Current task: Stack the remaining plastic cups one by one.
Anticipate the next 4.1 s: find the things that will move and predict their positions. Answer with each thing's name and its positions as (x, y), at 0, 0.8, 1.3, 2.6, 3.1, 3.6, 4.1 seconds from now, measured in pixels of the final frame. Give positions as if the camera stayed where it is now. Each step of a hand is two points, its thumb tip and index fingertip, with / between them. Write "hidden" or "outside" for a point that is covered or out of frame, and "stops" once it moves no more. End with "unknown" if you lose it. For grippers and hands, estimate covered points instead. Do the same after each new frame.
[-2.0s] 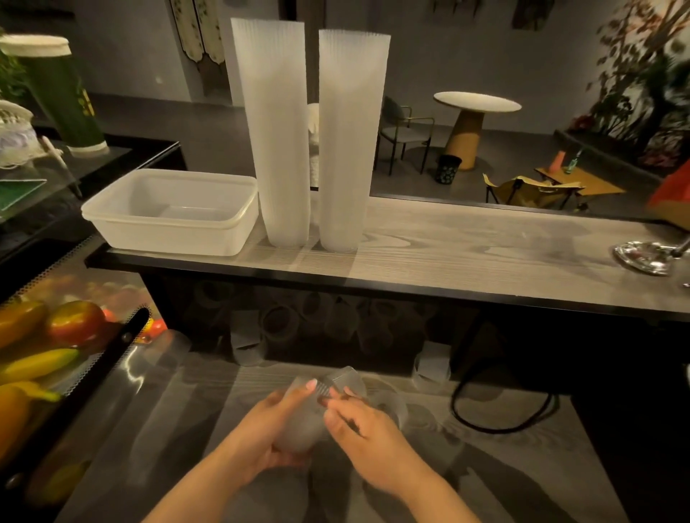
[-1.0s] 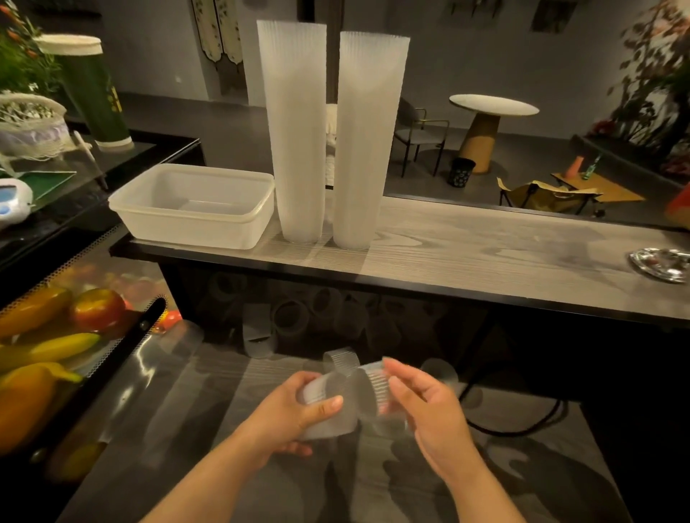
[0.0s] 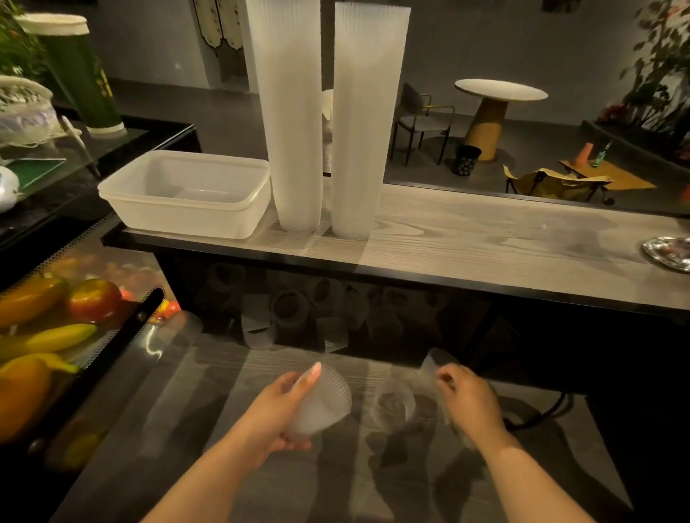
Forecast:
stack of ribbed clear plastic cups: (318, 402) (310, 416) (263, 413) (254, 391) (211, 411) (121, 391) (65, 406)
ribbed clear plastic cup: (439, 369) (327, 386) hidden hidden hidden hidden hidden
ribbed clear plastic cup: (394, 407) (377, 403) (370, 402) (239, 362) hidden hidden hidden
left hand: (315, 364)/(314, 377) (304, 370)/(308, 388) (271, 377)/(265, 385) (242, 374)/(252, 382) (207, 381)/(216, 387) (97, 358)/(137, 365) (40, 391)/(80, 384)
right hand: (439, 381)/(436, 375) (346, 395)/(335, 364) (366, 400)/(374, 360) (271, 380)/(274, 377) (229, 367)/(218, 371) (178, 331)/(168, 333) (190, 322)/(199, 328)

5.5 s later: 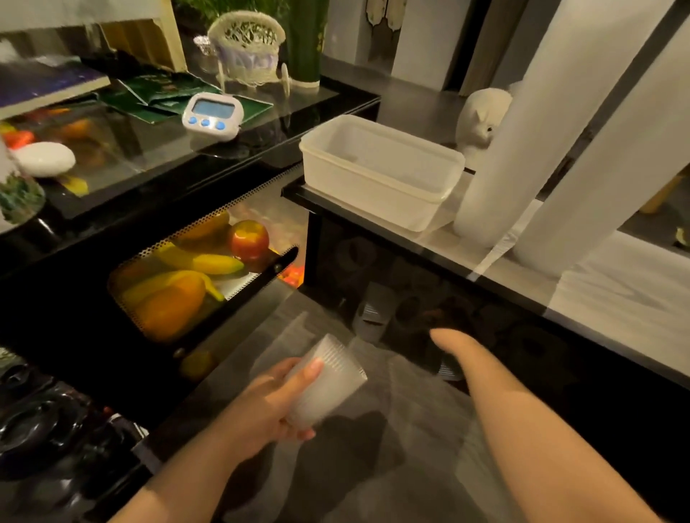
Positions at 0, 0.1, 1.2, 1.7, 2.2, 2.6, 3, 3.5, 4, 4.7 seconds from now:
stack of ribbed clear plastic cups: (322, 382) (310, 369) (362, 389) (374, 401) (383, 376) (364, 354) (358, 373) (385, 393) (381, 398) (388, 392)
ribbed clear plastic cup: (450, 368) (450, 368) (385, 358) (420, 365) (412, 349) hidden hidden hidden hidden hidden
ribbed clear plastic cup: hidden hidden hidden hidden hidden (471, 356) (449, 376) (438, 380) (461, 390) hidden
left hand: (324, 367)/(323, 364) (310, 355)/(310, 351) (378, 385)/(374, 356) (379, 400)/(370, 368) (381, 369)/(369, 361) (373, 345)/(356, 340) (368, 367)/(352, 353) (391, 386)/(382, 373) (377, 389)/(378, 374) (386, 381)/(374, 362)
right hand: (425, 323)/(430, 325) (415, 321)/(423, 316) (391, 376)/(378, 372) (455, 374)/(453, 353) (433, 367)/(431, 341) (455, 357)/(476, 363) (457, 374)/(476, 371) (450, 384)/(454, 354) (459, 392)/(448, 388) (470, 370)/(480, 370)

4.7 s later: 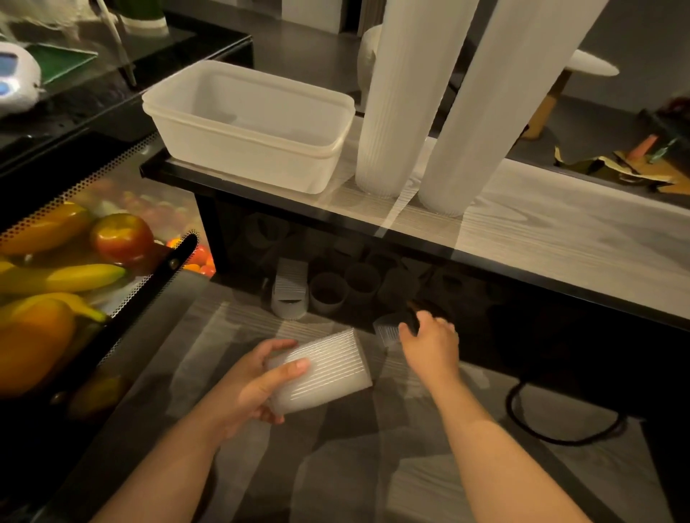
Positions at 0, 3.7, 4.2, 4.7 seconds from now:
stack of ribbed clear plastic cups: (319, 372) (262, 337) (248, 339) (234, 349)
left hand: (311, 366)/(303, 343) (241, 339)/(254, 333) (222, 346)/(236, 331) (203, 362)/(223, 343)
right hand: (401, 321)/(410, 319) (377, 305)/(397, 330) unknown

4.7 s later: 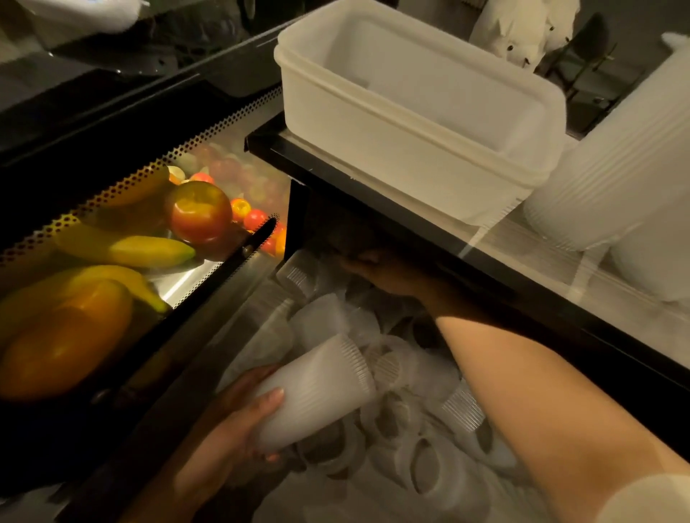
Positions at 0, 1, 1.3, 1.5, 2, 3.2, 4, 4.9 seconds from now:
stack of ribbed clear plastic cups: (312, 394) (324, 470) outside outside outside outside outside outside
ribbed clear plastic cup: (431, 468) (431, 468) (431, 468) (431, 468) hidden (452, 439) hidden hidden
left hand: (281, 420)/(292, 369) (294, 470)/(304, 443) outside/(326, 481) outside/(347, 510) outside outside outside/(429, 521) outside/(420, 512)
right hand: (344, 258)/(348, 273) outside outside outside outside outside outside (557, 517)/(568, 487)

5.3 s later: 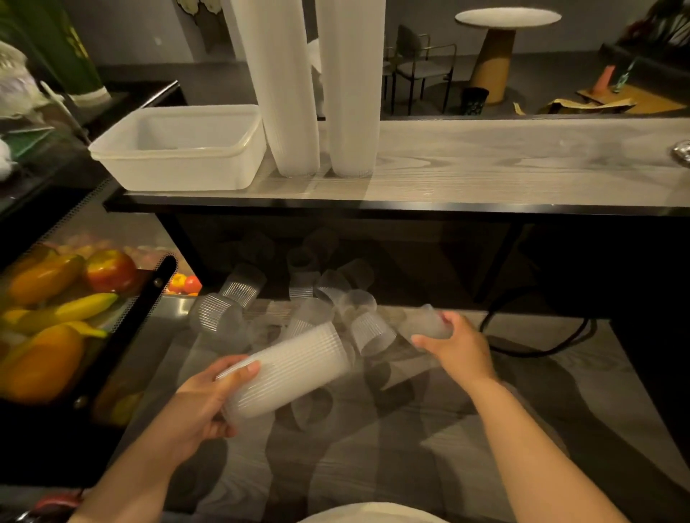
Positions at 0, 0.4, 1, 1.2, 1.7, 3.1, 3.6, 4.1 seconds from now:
stack of ribbed clear plastic cups: (284, 371) (312, 364) (261, 362) (251, 360) (250, 374) (235, 376) (242, 367) (239, 363)
ribbed clear plastic cup: (425, 327) (383, 304) hidden hidden hidden hidden hidden hidden
ribbed clear plastic cup: (372, 333) (376, 330) (382, 324) (390, 316) (357, 327) hidden hidden hidden
ribbed clear plastic cup: (357, 307) (357, 307) (357, 307) (357, 307) hidden (327, 313) (329, 324) hidden
left hand: (261, 376)/(264, 362) (281, 369)/(290, 355) (228, 377)/(238, 357) (224, 366)/(226, 359) (213, 385)/(226, 365) (183, 382)/(201, 370) (194, 376)/(213, 362) (192, 375)/(210, 360)
right hand: (412, 335)/(438, 311) (377, 334)/(372, 320) (372, 296)/(361, 298) (375, 327)/(394, 290) (362, 296)/(345, 296) (337, 312)/(342, 305) (304, 329)/(296, 338) (322, 306)/(320, 305)

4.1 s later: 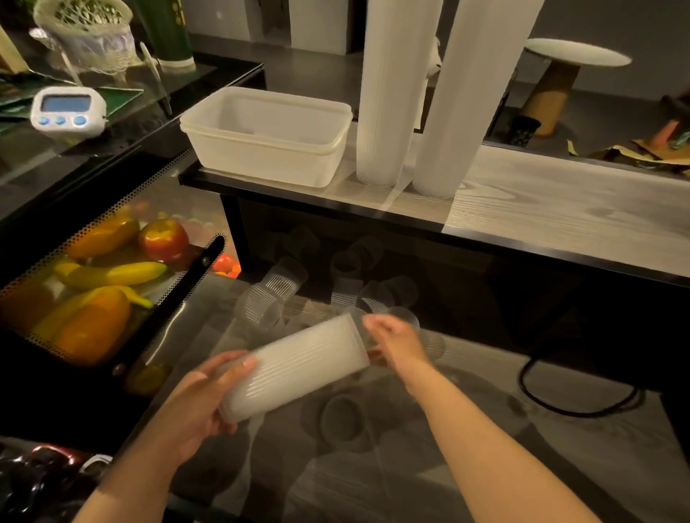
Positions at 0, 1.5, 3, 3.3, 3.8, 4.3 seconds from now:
stack of ribbed clear plastic cups: (293, 369) (256, 345) (262, 364) (257, 359) (246, 341) (226, 349)
ribbed clear plastic cup: (375, 299) (358, 324) (341, 322) (331, 309) hidden hidden
left hand: (255, 376)/(259, 356) (214, 343)/(212, 341) (216, 371)/(226, 355) (206, 369)/(218, 350) (193, 349)/(205, 344) (170, 359)/(182, 354)
right hand: (373, 321)/(369, 318) (354, 311)/(362, 308) (354, 326)/(357, 296) (346, 313)/(347, 283) (323, 299)/(313, 276) (352, 328)/(359, 320)

